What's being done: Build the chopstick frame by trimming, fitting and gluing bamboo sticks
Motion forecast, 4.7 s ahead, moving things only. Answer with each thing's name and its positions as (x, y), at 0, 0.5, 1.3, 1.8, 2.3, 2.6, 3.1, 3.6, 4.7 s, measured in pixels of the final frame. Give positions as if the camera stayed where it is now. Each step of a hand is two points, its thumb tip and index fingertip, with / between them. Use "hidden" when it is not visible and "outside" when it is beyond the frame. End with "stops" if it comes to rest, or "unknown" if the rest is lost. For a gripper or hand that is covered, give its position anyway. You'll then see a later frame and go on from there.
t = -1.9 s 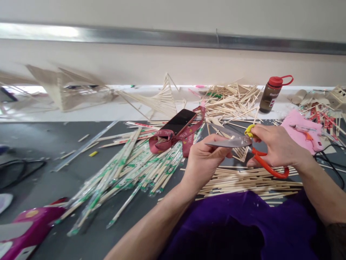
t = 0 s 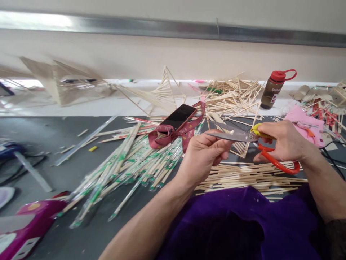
scissors with red and yellow handles: (255, 140) (258, 144) (250, 141) (254, 143) (256, 145) (255, 143) (254, 141) (254, 142) (258, 150)
single bamboo stick: (231, 134) (234, 139) (233, 136) (235, 138) (236, 140) (233, 136) (234, 134) (236, 137) (240, 149)
left hand: (237, 140)/(228, 146) (237, 148)/(231, 155) (234, 141)/(232, 148) (239, 147)/(231, 152) (238, 149)/(235, 155) (238, 141)/(234, 149) (236, 139)/(232, 144) (240, 141)/(235, 148) (242, 157)/(237, 167)
right hand: (251, 160)/(262, 143) (255, 166)/(266, 147) (245, 161)/(255, 141) (252, 170)/(264, 146) (254, 171)/(263, 146) (251, 166)/(260, 145) (250, 159)/(263, 143) (251, 160)/(260, 141) (259, 177)/(264, 149)

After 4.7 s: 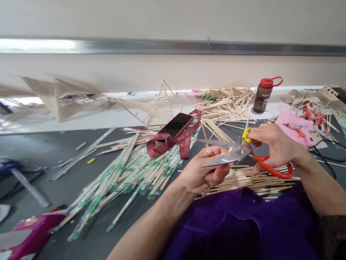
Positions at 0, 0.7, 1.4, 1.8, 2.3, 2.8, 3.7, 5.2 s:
scissors with red and yellow handles: (249, 151) (244, 144) (249, 149) (245, 141) (249, 146) (246, 145) (245, 144) (304, 97)
single bamboo stick: (230, 150) (224, 137) (230, 147) (224, 134) (227, 142) (229, 140) (228, 139) (237, 151)
left hand: (231, 156)/(228, 167) (224, 143)/(221, 154) (232, 159)/(228, 163) (224, 141)/(221, 142) (230, 150)/(225, 154) (232, 146)/(230, 153) (232, 145)/(230, 153) (240, 154)/(244, 145)
right hand: (250, 175)/(255, 150) (238, 162)/(250, 143) (250, 171)/(259, 149) (240, 157)/(251, 143) (248, 169)/(256, 148) (244, 166)/(249, 145) (242, 165)/(250, 145) (294, 105)/(284, 111)

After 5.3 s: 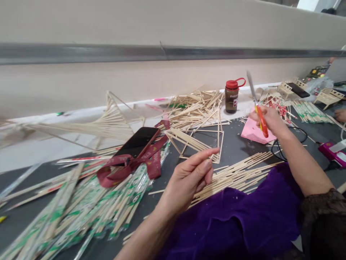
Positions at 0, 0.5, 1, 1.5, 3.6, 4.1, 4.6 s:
scissors with red and yellow handles: (258, 104) (243, 129) (243, 135) (246, 131) stops
pink hot glue gun: (269, 124) (269, 124) (269, 124) (269, 124) (291, 90) (229, 106) (222, 123)
single bamboo stick: (211, 158) (218, 164) (221, 165) (211, 157) (233, 172) stops
left hand: (213, 160)/(219, 151) (221, 165)/(226, 157) (224, 166)/(227, 157) (216, 160)/(217, 147) (237, 173)/(235, 182) unknown

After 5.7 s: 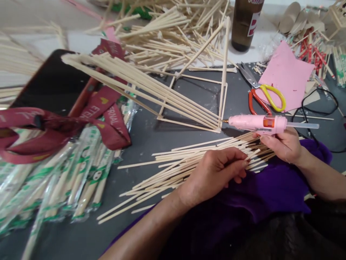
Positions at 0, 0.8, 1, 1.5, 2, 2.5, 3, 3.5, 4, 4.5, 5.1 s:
pink hot glue gun: (261, 124) (262, 121) (261, 121) (258, 121) (258, 121) (259, 121) (260, 123) (257, 123) (258, 121) (261, 120) (276, 104)
single bamboo stick: (250, 157) (251, 156) (252, 155) (252, 155) (252, 155) (253, 155) (252, 155) (252, 154) (252, 155) (230, 151) (209, 142)
left hand: (248, 162)/(248, 165) (248, 164)/(249, 167) (248, 164)/(249, 167) (248, 164)/(249, 168) (248, 164)/(249, 168) (248, 164)/(249, 168) (249, 164)/(249, 168) (248, 164)/(248, 169) (248, 164)/(248, 167) (244, 161)/(243, 161) unknown
right hand: (261, 138)/(255, 138) (260, 136)/(258, 140) (259, 136)/(254, 137) (258, 135)/(256, 138) (257, 135)/(256, 138) (257, 136)/(256, 139) (260, 138)/(253, 137) (257, 137)/(252, 136) (257, 136)/(254, 135) (260, 134)/(255, 134) (275, 111)/(264, 115)

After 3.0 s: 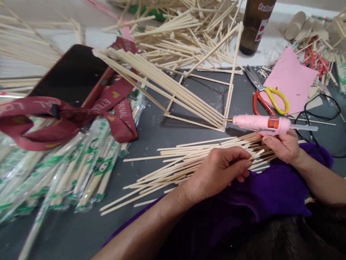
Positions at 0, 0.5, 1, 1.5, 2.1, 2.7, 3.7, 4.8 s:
pink hot glue gun: (264, 124) (260, 124) (262, 123) (265, 121) (281, 106) (264, 94) (251, 102) (249, 103)
single bamboo stick: (256, 155) (256, 154) (256, 155) (234, 150) (216, 139) (194, 128) (219, 127) (218, 127)
left hand: (252, 163)/(252, 167) (252, 163)/(251, 168) (251, 163)/(251, 167) (248, 159)/(246, 159) unknown
right hand: (263, 138)/(256, 138) (260, 138)/(255, 137) (261, 137)/(257, 137) (264, 135)/(258, 135) (279, 113)/(268, 117) (250, 97)/(252, 99) (237, 107)/(238, 111) (235, 106)/(236, 111)

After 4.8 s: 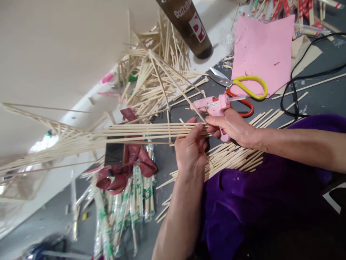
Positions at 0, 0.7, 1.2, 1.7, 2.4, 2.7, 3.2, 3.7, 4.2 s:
pink hot glue gun: (215, 108) (216, 107) (225, 84) hidden hidden hidden hidden hidden hidden
single bamboo stick: (197, 143) (194, 156) (188, 195) (137, 195) (128, 109) (115, 59) (155, 138) (124, 182) (104, 184)
left hand: (203, 124)/(196, 121) (200, 133)/(191, 134) (188, 171)/(198, 167) (132, 166)/(170, 161) unknown
right hand: (201, 119)/(204, 123) (205, 117)/(208, 120) (211, 97)/(211, 102) (87, 117)/(123, 121) unknown

